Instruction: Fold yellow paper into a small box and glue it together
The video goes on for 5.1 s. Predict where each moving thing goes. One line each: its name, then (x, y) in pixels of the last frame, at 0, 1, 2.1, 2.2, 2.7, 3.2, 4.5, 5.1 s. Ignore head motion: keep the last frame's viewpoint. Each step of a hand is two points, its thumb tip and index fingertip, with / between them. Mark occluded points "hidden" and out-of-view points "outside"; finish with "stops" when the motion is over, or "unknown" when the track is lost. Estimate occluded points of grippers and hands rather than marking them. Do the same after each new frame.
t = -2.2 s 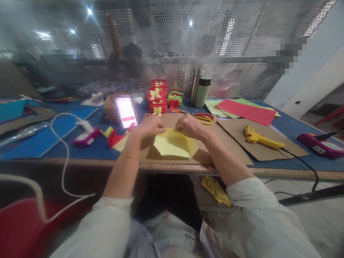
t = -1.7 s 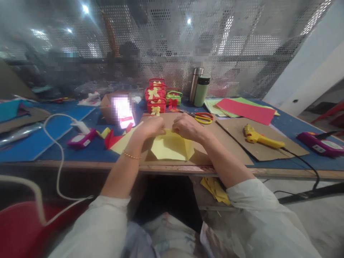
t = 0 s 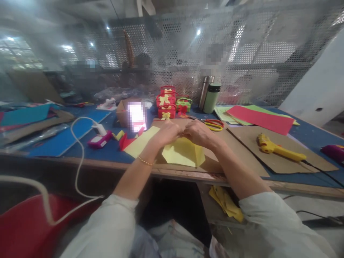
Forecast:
folded yellow paper box: (183, 152) (184, 151) (178, 148) (177, 142) (176, 130) (177, 134) (172, 127) (172, 126)
left hand: (180, 134)/(177, 139) (183, 134)/(179, 140) (181, 131)/(178, 135) (180, 123)/(177, 128) (169, 113)/(168, 119) (171, 116)/(172, 117) (167, 114)/(171, 110) (165, 114)/(173, 109)
right hand: (184, 134)/(186, 138) (187, 134)/(188, 138) (186, 126)/(189, 133) (191, 116)/(192, 124) (180, 126)/(178, 113) (188, 126)/(176, 119) (184, 128)/(171, 122) (184, 128)/(173, 122)

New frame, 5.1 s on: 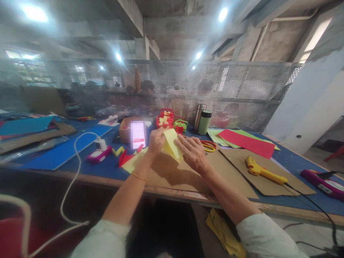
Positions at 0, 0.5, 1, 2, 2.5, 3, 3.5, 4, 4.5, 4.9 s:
folded yellow paper box: (171, 145) (170, 145) (171, 145) (180, 155) (179, 153) (179, 157) (181, 160) (177, 154) (178, 149) (177, 147)
left hand: (166, 134)/(173, 130) (166, 134)/(171, 131) (167, 135)/(172, 130) (179, 140)/(180, 141) (178, 136)/(179, 138) (184, 139)/(184, 142) (185, 140)/(186, 143) (178, 135)/(178, 137) (172, 132)/(174, 132) (170, 130)/(170, 130)
right hand: (183, 148)/(173, 142) (180, 148)/(171, 142) (179, 149)/(171, 141) (186, 138)/(185, 143) (187, 136)/(188, 142) (185, 135)/(187, 142) (187, 133)/(188, 141) (188, 137)/(189, 143) (185, 140)/(182, 125) (184, 144)/(179, 129)

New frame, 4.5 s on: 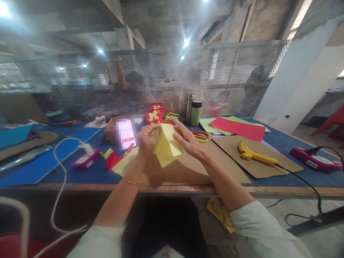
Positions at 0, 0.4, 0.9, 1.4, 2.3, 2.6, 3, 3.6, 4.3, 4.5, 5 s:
folded yellow paper box: (167, 145) (166, 143) (161, 143) (162, 142) (161, 142) (163, 141) (150, 125) (162, 127) (170, 128) (168, 142) (168, 151)
left hand: (159, 128)/(161, 128) (157, 126)/(157, 126) (160, 130)/(161, 130) (161, 131)/(162, 129) (158, 132)/(161, 129) (156, 129)/(157, 128) (149, 122)/(148, 123) (160, 126)/(157, 128) (154, 129)/(153, 128) (145, 122)/(149, 124) (167, 137)/(171, 135)
right hand: (172, 135)/(168, 119) (173, 139)/(166, 124) (171, 144)/(160, 136) (172, 145)/(159, 134) (172, 143)/(160, 134) (172, 140)/(164, 126) (170, 141)/(167, 133) (167, 137)/(169, 140) (181, 125)/(183, 129) (180, 131)/(179, 135) (176, 134)/(173, 138)

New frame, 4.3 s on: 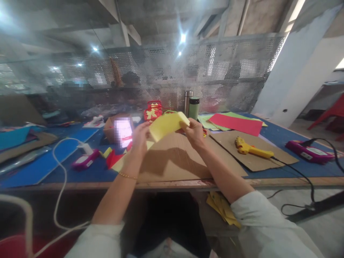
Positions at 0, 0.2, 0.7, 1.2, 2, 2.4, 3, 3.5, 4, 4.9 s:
folded yellow paper box: (168, 125) (167, 139) (166, 148) (164, 150) (165, 148) (165, 148) (164, 149) (163, 145) (170, 158) (172, 168)
left hand: (152, 127)/(151, 126) (143, 120)/(147, 123) (165, 134)/(169, 133) (168, 133)/(170, 133) (163, 132)/(167, 132) (157, 128)/(161, 128) (168, 134)/(169, 134) (161, 129)/(161, 130) (162, 126)/(163, 131) (172, 151)/(166, 154)
right hand: (178, 122)/(181, 126) (178, 129)/(177, 132) (174, 131)/(171, 135) (173, 134)/(172, 138) (175, 132)/(176, 138) (175, 131)/(177, 137) (173, 133)/(175, 140) (168, 132)/(170, 137) (168, 139)/(173, 143) (174, 157)/(179, 156)

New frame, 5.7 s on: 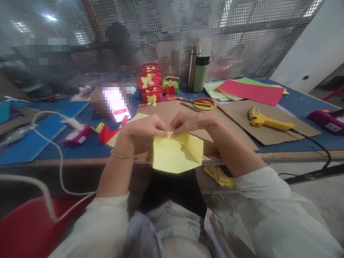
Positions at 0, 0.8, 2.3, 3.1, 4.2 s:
folded yellow paper box: (177, 152) (174, 152) (175, 153) (180, 152) (182, 147)
left hand: (167, 138)/(165, 142) (170, 140)/(164, 143) (172, 136)/(159, 137) (170, 137)/(161, 141) (167, 140)/(162, 144)
right hand: (172, 138)/(178, 137) (174, 138)/(177, 139) (175, 135)/(177, 137) (177, 136)/(183, 135) (181, 132)/(189, 132)

